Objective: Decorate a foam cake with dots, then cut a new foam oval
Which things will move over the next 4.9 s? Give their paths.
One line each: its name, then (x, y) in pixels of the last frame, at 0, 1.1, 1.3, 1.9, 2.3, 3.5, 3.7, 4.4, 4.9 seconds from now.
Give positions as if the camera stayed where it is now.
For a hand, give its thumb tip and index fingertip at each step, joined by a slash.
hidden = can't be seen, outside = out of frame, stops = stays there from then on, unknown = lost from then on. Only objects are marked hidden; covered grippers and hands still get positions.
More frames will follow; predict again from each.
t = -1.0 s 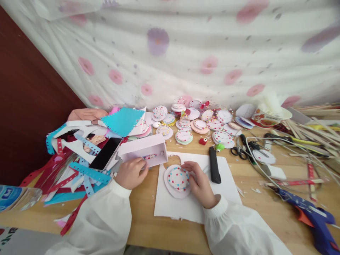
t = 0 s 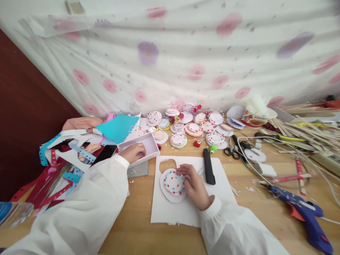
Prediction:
polka-dot foam cake: (174, 182) (172, 181) (172, 180) (170, 181) (170, 178) (169, 167) stops
black utility knife: (208, 166) (208, 166) (208, 166) (208, 166) (208, 166) (210, 164) (208, 162) (188, 152) (187, 167)
small pearl bead: hidden hidden hidden hidden (147, 154) (165, 165) (165, 166) (165, 165) (162, 164)
left hand: (144, 156)/(144, 158) (140, 147)/(140, 148) (142, 148)/(140, 148) (135, 156)/(132, 156) (144, 150)/(147, 150) (164, 168)/(163, 163) (164, 167)/(163, 165) (162, 165)/(163, 164) (160, 164)/(161, 163)
right hand: (187, 181)/(180, 168) (178, 191)/(172, 168) (177, 192)/(172, 169) (175, 190)/(171, 170) (177, 189)/(174, 169) (211, 169)/(212, 163) (211, 164)/(209, 165) (192, 162)/(190, 159) (190, 175)/(188, 165)

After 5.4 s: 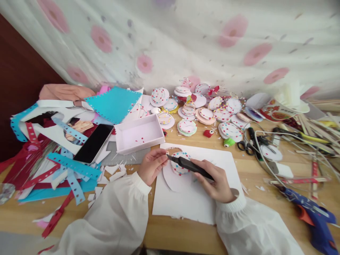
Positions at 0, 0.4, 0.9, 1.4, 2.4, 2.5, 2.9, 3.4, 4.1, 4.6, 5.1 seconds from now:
black utility knife: (193, 167) (194, 168) (194, 167) (205, 159) (214, 156) stops
small pearl bead: (167, 154) (167, 154) (166, 154) (164, 154) (177, 171) (177, 171) (179, 173) (181, 171) hidden hidden hidden
left hand: (168, 156)/(166, 153) (168, 157)/(165, 154) (167, 156)/(165, 153) (166, 155)/(164, 153) (178, 175)/(178, 170) (178, 176)/(178, 171) (180, 177)/(180, 173) (179, 175)/(179, 171) (175, 174)/(171, 183) (173, 173)/(170, 184) (163, 161)/(161, 173)
right hand: (197, 174)/(192, 161) (197, 173)/(192, 160) (198, 173)/(192, 160) (204, 165)/(204, 153) (179, 173)/(181, 182) (179, 174)/(181, 182) (182, 175)/(185, 184) (185, 172)/(187, 182) (179, 178)/(179, 188) (181, 180)/(181, 189) (203, 184)/(200, 191)

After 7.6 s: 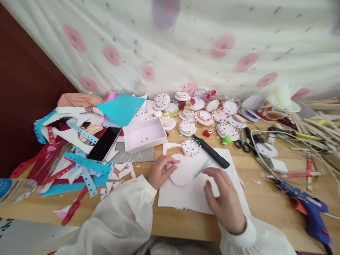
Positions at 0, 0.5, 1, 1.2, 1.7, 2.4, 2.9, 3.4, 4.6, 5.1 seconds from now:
blue hot glue gun: (303, 200) (302, 188) (300, 179) (226, 158) (208, 162) stops
left hand: (176, 166)/(177, 164) (173, 161)/(170, 161) stops

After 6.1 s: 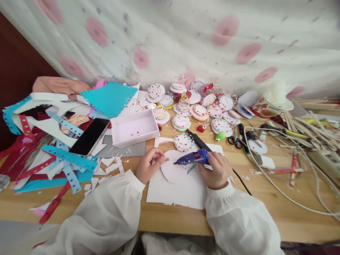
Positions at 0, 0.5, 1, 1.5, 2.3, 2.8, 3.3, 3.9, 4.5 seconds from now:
blue hot glue gun: (197, 158) (198, 159) (198, 160) (198, 159) (209, 150) (260, 179) (263, 181) stops
left hand: (165, 156)/(162, 157) (165, 157)/(163, 157) (165, 157)/(163, 158) (166, 157)/(162, 158) (165, 157)/(162, 157) (168, 163)/(162, 160) (181, 178)/(175, 170) (179, 188)/(172, 146) (163, 173)/(169, 144)
right hand: (201, 157)/(201, 155) (202, 157)/(201, 155) (203, 158)/(203, 156) (203, 158)/(202, 155) (208, 154)/(217, 149) (257, 181)/(270, 187) (181, 179)/(173, 174) (191, 155)/(192, 154) (188, 156)/(188, 158)

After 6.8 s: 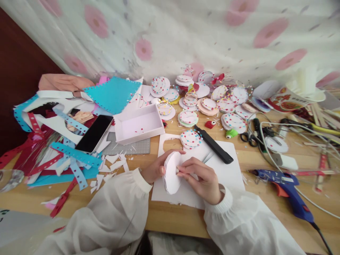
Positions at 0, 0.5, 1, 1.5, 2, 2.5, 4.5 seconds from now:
polka-dot foam cake: (191, 139) (191, 139) (191, 139) (191, 139) (191, 139) (191, 139) (169, 148)
plain white foam oval: (172, 173) (172, 163) (170, 159) (171, 162) (171, 164) (173, 162) (177, 173)
small pearl bead: (177, 171) (175, 163) (171, 158) (173, 162) (174, 164) (172, 161) (177, 171)
left hand: (162, 171)/(184, 154) (161, 149)/(183, 147) (159, 144)/(179, 145) (162, 147)/(180, 148) (165, 151)/(182, 150) (163, 146)/(177, 146) (166, 153)/(175, 139)
right hand: (181, 173)/(178, 173) (195, 171)/(183, 157) (196, 166)/(186, 159) (180, 167)/(179, 162) (178, 167)/(176, 168) (196, 160)/(196, 157) (275, 189)/(296, 188)

